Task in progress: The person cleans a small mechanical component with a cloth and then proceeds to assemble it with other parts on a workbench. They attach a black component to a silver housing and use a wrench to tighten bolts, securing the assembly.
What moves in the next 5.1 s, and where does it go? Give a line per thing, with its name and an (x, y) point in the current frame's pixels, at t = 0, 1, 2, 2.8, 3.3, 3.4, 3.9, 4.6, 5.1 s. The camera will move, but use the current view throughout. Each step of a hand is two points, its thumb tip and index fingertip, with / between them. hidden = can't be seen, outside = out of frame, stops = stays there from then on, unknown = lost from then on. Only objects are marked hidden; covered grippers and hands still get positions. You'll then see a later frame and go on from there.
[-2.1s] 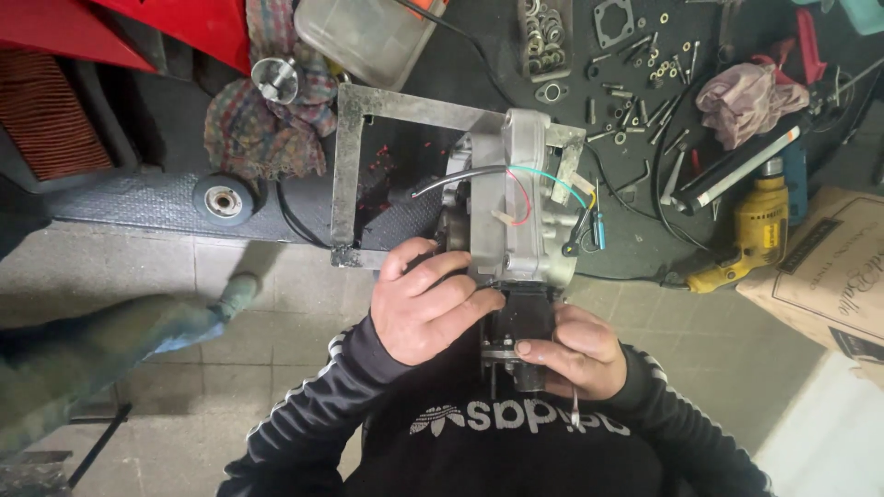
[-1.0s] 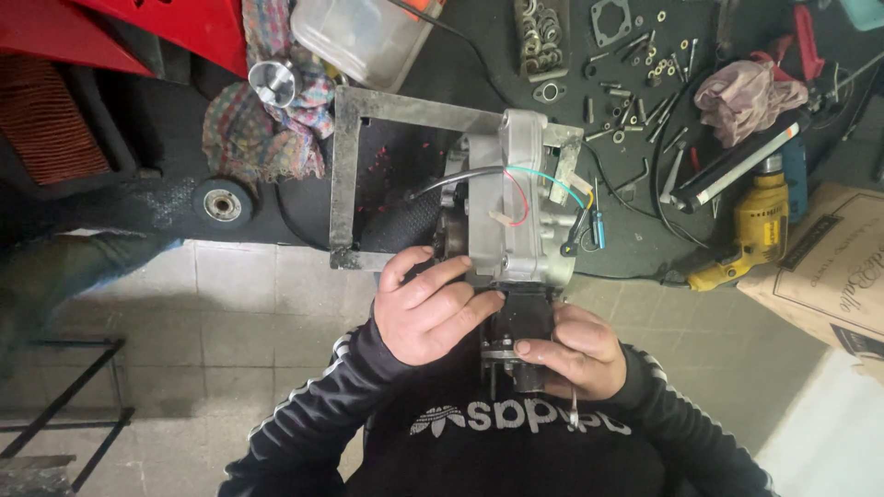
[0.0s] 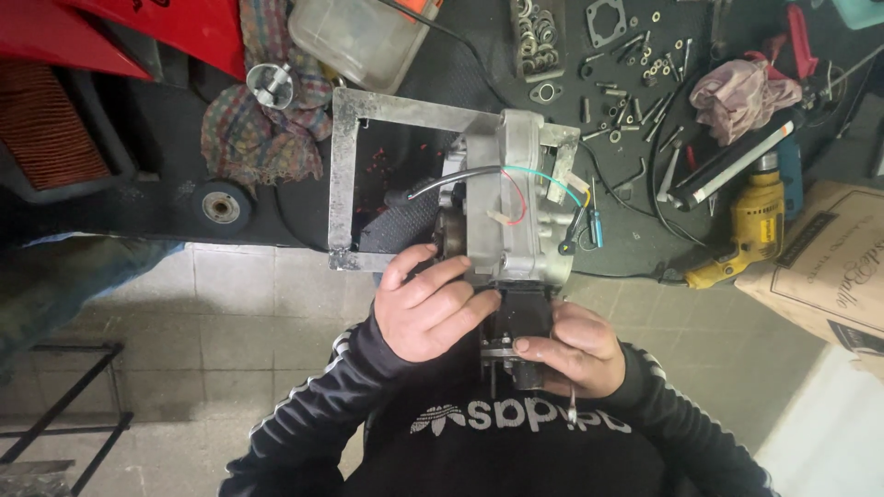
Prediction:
silver combination wrench: (572, 402) (570, 399) (567, 398) (565, 396) (569, 398) (570, 395) (565, 392) (555, 388) (535, 384)
left hand: (476, 309)/(497, 295) (475, 310)/(495, 294) (476, 313)/(496, 296) (473, 311)/(495, 293) (475, 313)/(496, 293) (475, 312)/(496, 293) (475, 312)/(498, 293) (484, 294)/(488, 288) (458, 293)/(465, 283)

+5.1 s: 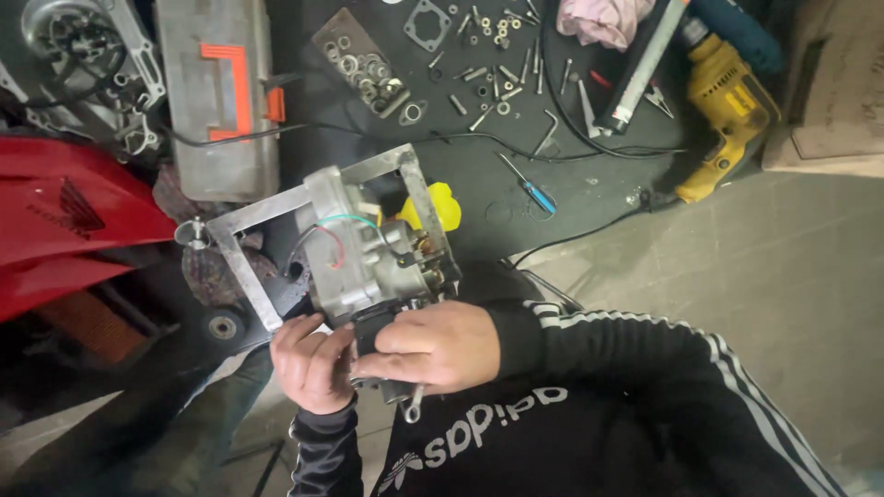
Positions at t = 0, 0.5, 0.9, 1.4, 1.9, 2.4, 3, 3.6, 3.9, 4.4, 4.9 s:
silver combination wrench: (416, 402) (413, 396) (415, 393) (416, 389) (417, 387) (421, 385) (418, 384) (417, 375) stops
left hand: (358, 338)/(349, 331) (367, 345)/(352, 325) (371, 341)/(353, 323) (369, 336)/(351, 322) (367, 339)/(346, 320) (365, 341)/(347, 321) (359, 336)/(345, 319) (350, 329)/(344, 314) (349, 326)/(346, 314) (345, 322)/(343, 313) (343, 318)/(339, 311)
right hand: (414, 383)/(357, 372) (414, 382)/(357, 364) (418, 381)/(361, 361) (417, 377)/(364, 360) (412, 377)/(365, 363) (413, 383)/(368, 362) (420, 381)/(362, 362) (417, 370)/(356, 353) stops

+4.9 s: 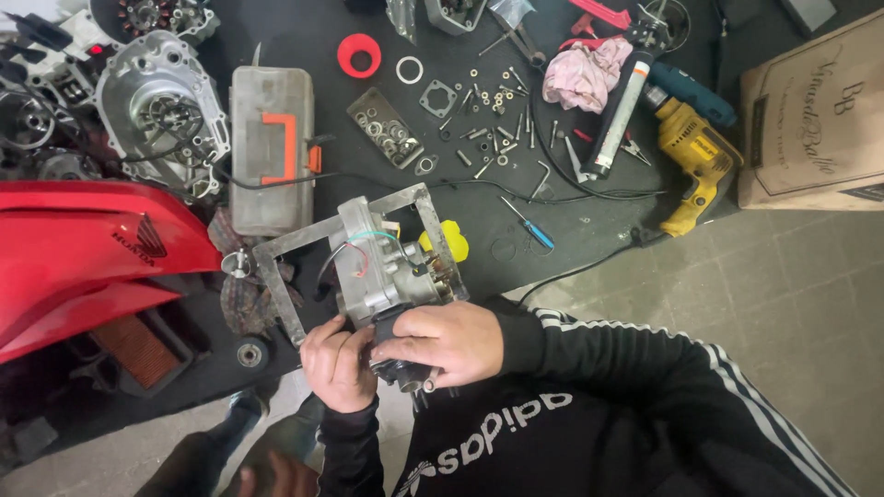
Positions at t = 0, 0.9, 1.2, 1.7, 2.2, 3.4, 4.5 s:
silver combination wrench: (431, 378) (440, 365) (440, 362) (439, 359) (439, 359) (437, 352) (452, 345)
left hand: (372, 340)/(369, 329) (378, 329)/(371, 319) (377, 328)/(370, 320) (375, 328)/(370, 319) (374, 328)/(369, 318) (369, 328)/(359, 320) (422, 384)/(371, 361)
right hand: (430, 380)/(377, 355) (425, 373)/(386, 342) (425, 374)/(384, 342) (429, 372)/(384, 342) (425, 371)/(382, 341) (431, 365)/(380, 334) (457, 353)/(417, 316)

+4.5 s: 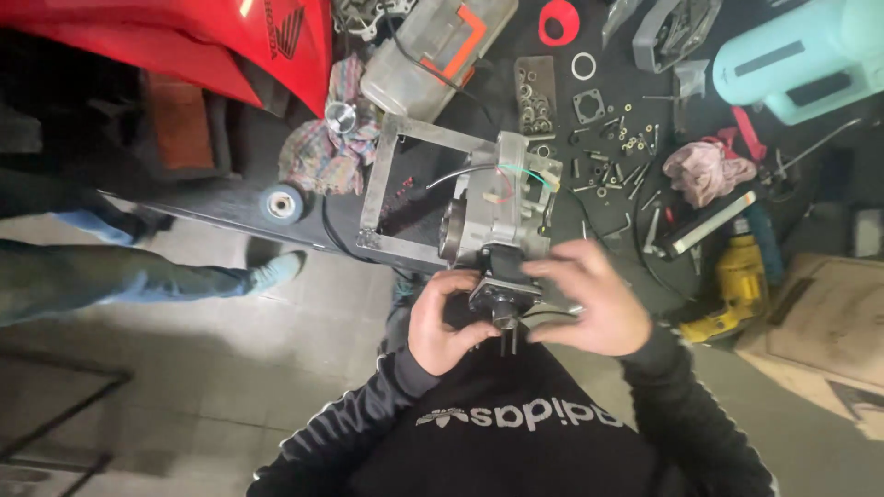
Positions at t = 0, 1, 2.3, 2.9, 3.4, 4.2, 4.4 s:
silver combination wrench: (550, 309) (396, 267) (456, 212) (390, 297) (406, 259) (384, 287) (385, 288)
left hand: (501, 329)/(470, 282) (494, 360)/(462, 308) stops
right hand: (542, 319)/(538, 267) (367, 270)/(401, 269) (441, 202)/(453, 223) (396, 308)/(413, 287) (401, 273)/(423, 254) (390, 300)/(410, 276) (396, 299)/(413, 278)

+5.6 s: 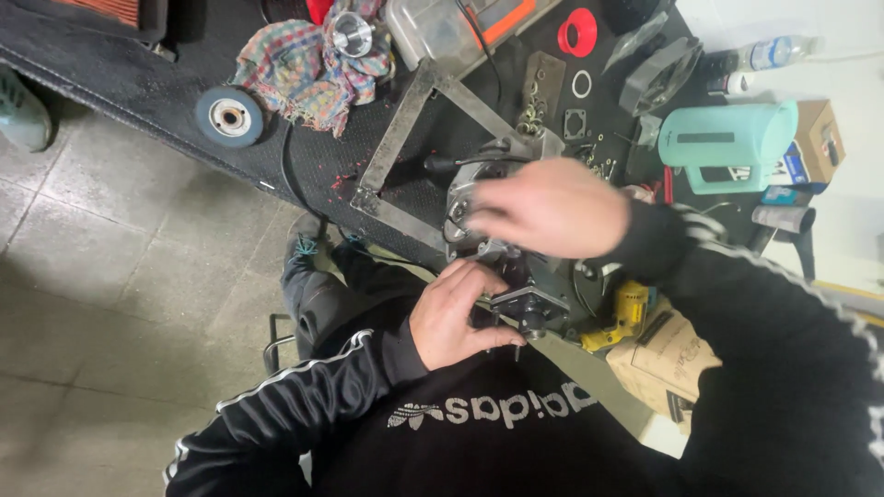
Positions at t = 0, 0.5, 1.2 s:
silver combination wrench: (483, 225) (437, 235) (546, 196)
right hand: (475, 228)/(492, 219) (445, 247)/(468, 230) (534, 202)/(526, 205)

